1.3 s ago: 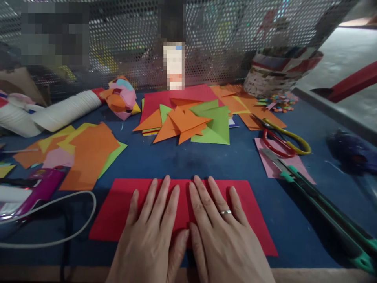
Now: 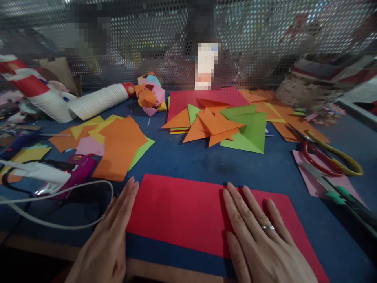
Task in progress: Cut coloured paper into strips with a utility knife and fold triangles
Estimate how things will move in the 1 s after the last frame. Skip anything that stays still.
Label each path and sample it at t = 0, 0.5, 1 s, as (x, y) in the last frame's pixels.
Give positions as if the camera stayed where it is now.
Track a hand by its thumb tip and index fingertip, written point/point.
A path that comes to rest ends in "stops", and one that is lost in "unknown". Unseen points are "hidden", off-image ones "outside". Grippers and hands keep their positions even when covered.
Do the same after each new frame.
left hand: (120, 227)/(136, 191) (201, 246)/(220, 212) (193, 245)/(206, 212)

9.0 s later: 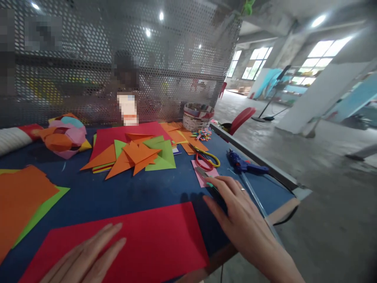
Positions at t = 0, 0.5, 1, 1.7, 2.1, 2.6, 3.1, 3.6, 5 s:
folded red paper sheet: (124, 245) (112, 261) (121, 265) (129, 256) (122, 275) (114, 261) (110, 255) (108, 256) (119, 275)
green and black utility knife: (213, 187) (226, 200) (254, 250) (250, 253) (260, 272) outside outside outside hidden
right hand: (206, 197)/(203, 181) (229, 210)/(223, 195) (261, 262)/(243, 238) (254, 264)/(236, 235) (263, 281)/(241, 254) outside/(233, 258) outside outside unknown

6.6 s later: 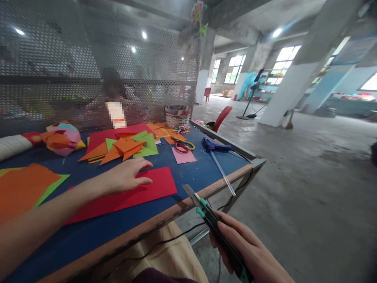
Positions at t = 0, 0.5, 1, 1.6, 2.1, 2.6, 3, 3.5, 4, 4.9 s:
folded red paper sheet: (121, 197) (117, 197) (117, 197) (117, 197) (114, 199) (112, 197) (111, 197) (111, 197) (111, 197) (102, 231)
green and black utility knife: (215, 228) (213, 224) (211, 225) (210, 217) (210, 223) (208, 226) (204, 231) (200, 230) (199, 235) (201, 223)
left hand: (151, 180)/(152, 169) (161, 181)/(161, 170) (163, 179)/(160, 173) (163, 186)/(153, 184) (165, 188)/(176, 173) (169, 194)/(181, 186) (169, 193)/(181, 186) (168, 193)/(180, 186) (168, 191)/(178, 183) (158, 198)/(168, 181)
right hand: (218, 220)/(205, 212) (214, 220)/(200, 214) (211, 218)/(198, 212) (204, 209)/(196, 193) (203, 217)/(191, 199) (202, 219)/(191, 203) (196, 221)/(187, 205) (191, 221)/(182, 204) (194, 226)/(181, 207) (195, 217)/(183, 200)

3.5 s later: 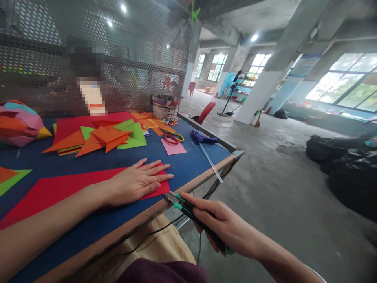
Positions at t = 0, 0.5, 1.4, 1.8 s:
folded red paper sheet: (94, 193) (93, 193) (86, 232) (87, 233)
left hand: (161, 184)/(172, 177) (160, 182)/(169, 174) (151, 189)/(160, 172) (155, 191)/(166, 180)

